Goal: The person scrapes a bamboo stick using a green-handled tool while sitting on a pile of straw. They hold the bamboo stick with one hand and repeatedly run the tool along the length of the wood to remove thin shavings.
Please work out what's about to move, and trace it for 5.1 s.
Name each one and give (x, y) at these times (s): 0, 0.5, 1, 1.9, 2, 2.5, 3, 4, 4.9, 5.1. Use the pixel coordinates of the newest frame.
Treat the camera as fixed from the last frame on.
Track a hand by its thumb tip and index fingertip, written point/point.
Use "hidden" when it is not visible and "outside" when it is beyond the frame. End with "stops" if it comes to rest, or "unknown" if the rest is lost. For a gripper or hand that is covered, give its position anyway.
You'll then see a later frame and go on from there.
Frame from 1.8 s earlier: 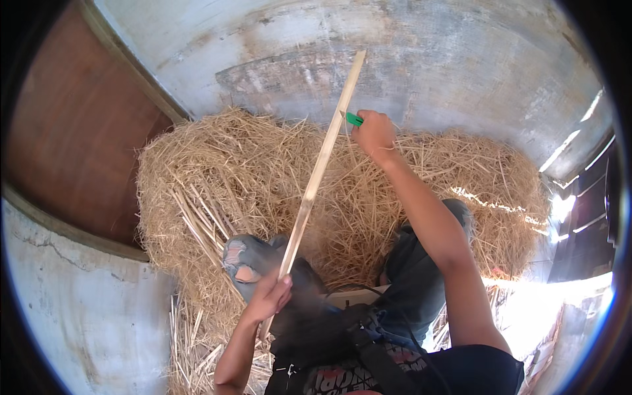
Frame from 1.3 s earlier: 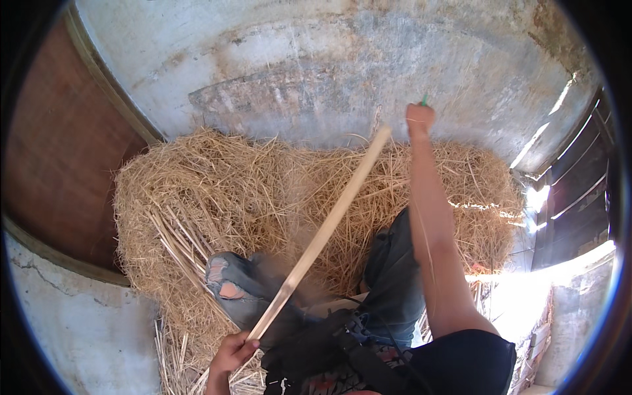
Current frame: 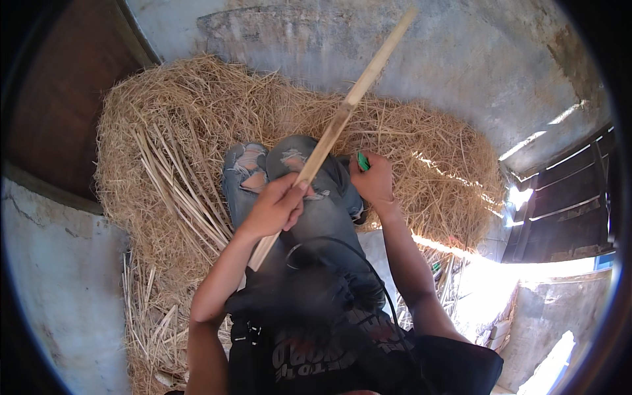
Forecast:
long flat bamboo strip: (330, 136) (327, 155) (318, 162) (315, 161) (318, 155) (318, 159) (315, 156) (313, 157) (311, 153) (310, 152)
green utility knife: (362, 162) (341, 160) (336, 148) (368, 128) (371, 135) (341, 146) (343, 131) (334, 136) (329, 134) (330, 133)
left hand: (303, 181)/(308, 195) (319, 180)/(319, 193) (311, 190)/(311, 201) (289, 199)/(296, 213) (293, 199)/(299, 212) (302, 191)/(304, 204) (299, 188)/(302, 201) (305, 188)/(307, 199) stops
right hand: (354, 163)/(358, 162) (339, 166)/(341, 163) (339, 157)/(343, 156) (357, 133)/(356, 139) (360, 140)/(362, 144) (338, 153)/(343, 152) (327, 137)/(334, 140) (328, 140)/(334, 139) (330, 139)/(334, 137) (323, 140)/(329, 138)

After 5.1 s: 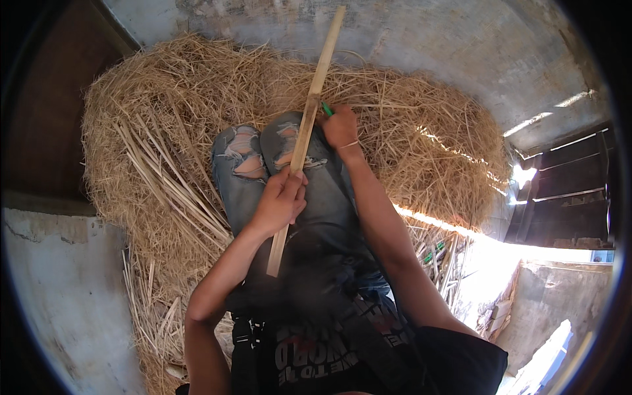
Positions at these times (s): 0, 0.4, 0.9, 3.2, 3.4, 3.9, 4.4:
long flat bamboo strip: (305, 134) (305, 132) (304, 136) (298, 130) (297, 131) (293, 132) (289, 127)
green utility knife: (327, 110) (330, 107) (324, 105) (333, 113) (323, 104) (307, 96) (302, 93)
left hand: (300, 171)/(305, 185) (299, 168)/(307, 181) (301, 166)/(307, 180) (290, 164)/(303, 173) (291, 165)/(302, 174) (293, 161)/(301, 173) (287, 158)/(296, 167)
right hand: (319, 118)/(326, 116) (332, 114)/(336, 114) (327, 108)/(328, 108) (330, 121)/(338, 123) (327, 114)/(336, 115) (309, 104)/(317, 103) (304, 100)/(312, 100)

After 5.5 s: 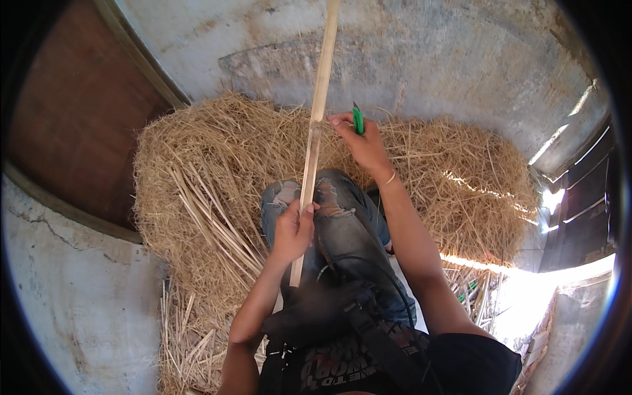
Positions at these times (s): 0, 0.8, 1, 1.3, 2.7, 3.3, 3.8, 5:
long flat bamboo strip: (314, 143) (321, 140) (299, 159) (274, 145) (314, 142) (323, 147) (340, 164) (271, 250)
green utility knife: (358, 121) (393, 94) (430, 89) (363, 124) (336, 190) (338, 163) (364, 108) (349, 235)
left hand: (310, 206)/(316, 210) (304, 208)/(310, 211) (286, 218)/(293, 219) (273, 199)/(285, 202) (301, 204)/(313, 226) (309, 212)/(322, 234) (318, 234)/(329, 255) (219, 264)/(197, 243)
right hand: (337, 123)/(334, 124) (368, 89)/(368, 100) (402, 79)/(402, 93) (339, 129)/(352, 135) (335, 197)/(343, 190) (348, 171)/(347, 169) (369, 122)/(370, 122) (358, 228)/(338, 225)

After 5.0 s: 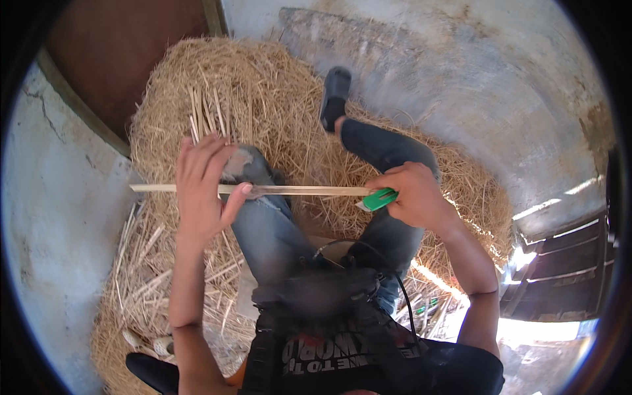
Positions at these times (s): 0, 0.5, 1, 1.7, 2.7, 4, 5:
long flat bamboo strip: (296, 191) (343, 179) (349, 177) (319, 197) (306, 206) (300, 218) (263, 242)
green utility knife: (379, 199) (411, 160) (375, 185) (328, 203) (312, 209) (307, 218) (370, 173)
left hand: (247, 184)/(229, 153) (278, 229)/(282, 217) (310, 227)/(316, 217) (301, 226)/(293, 225) (297, 224)/(288, 225) (290, 233)/(282, 238) (248, 277)/(244, 282)
right hand: (389, 196)/(373, 187) (399, 156)/(392, 146) (369, 183)/(379, 189) (332, 213)/(335, 213) (319, 221)/(323, 215) (317, 231)/(320, 226) (366, 187)/(371, 187)

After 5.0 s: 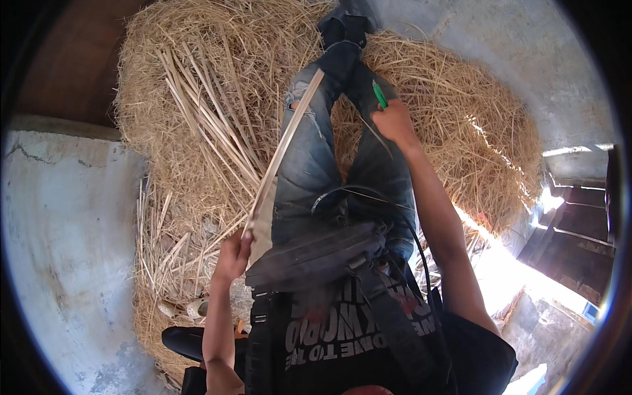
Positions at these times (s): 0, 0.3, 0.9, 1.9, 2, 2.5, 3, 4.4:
long flat bamboo strip: (263, 193) (275, 158) (297, 165) (271, 220) (270, 226) (261, 259) (312, 155) (257, 241)
green utility knife: (380, 96) (344, 125) (308, 169) (310, 163) (315, 161) (386, 91) (345, 132) (390, 94)
left hand: (251, 234)/(249, 239) (278, 189)/(274, 189) (298, 187)/(295, 188) (265, 264)/(262, 256) (261, 275)/(258, 267) (253, 295)/(249, 290) (304, 174)/(301, 176) (248, 278)/(246, 281)
right hand: (377, 113)/(383, 112) (344, 138)/(353, 139) (322, 183)/(326, 176) (321, 174)/(321, 167) (321, 174)/(321, 167) (374, 103)/(379, 111) (345, 143)/(355, 145) (386, 106)/(391, 109)

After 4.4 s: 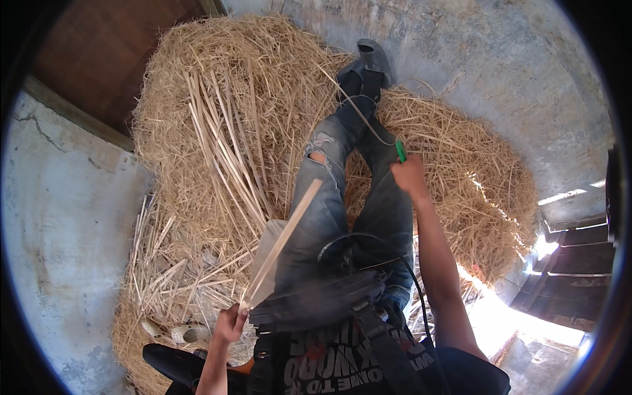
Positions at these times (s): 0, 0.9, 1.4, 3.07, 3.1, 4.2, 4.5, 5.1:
long flat bamboo strip: (259, 278) (338, 183) (344, 221) (158, 53) (156, 54) (421, 106) (436, 92) (320, 72)
green utility knife: (400, 152) (349, 195) (378, 165) (381, 155) (381, 155) (451, 116) (480, 95) (451, 144)
left hand: (245, 312)/(243, 315) (322, 211)/(320, 224) (324, 236)/(321, 248) (171, 65)/(170, 63) (167, 63)/(168, 61) (340, 194)/(330, 141) (338, 194)/(339, 145) (312, 104)/(331, 92)
right hand: (395, 164)/(399, 167) (348, 207)/(357, 207) (376, 181)/(382, 182) (377, 162)/(385, 165) (375, 163)/(384, 166) (427, 101)/(427, 115) (456, 78)/(457, 98) (420, 150)/(422, 141)

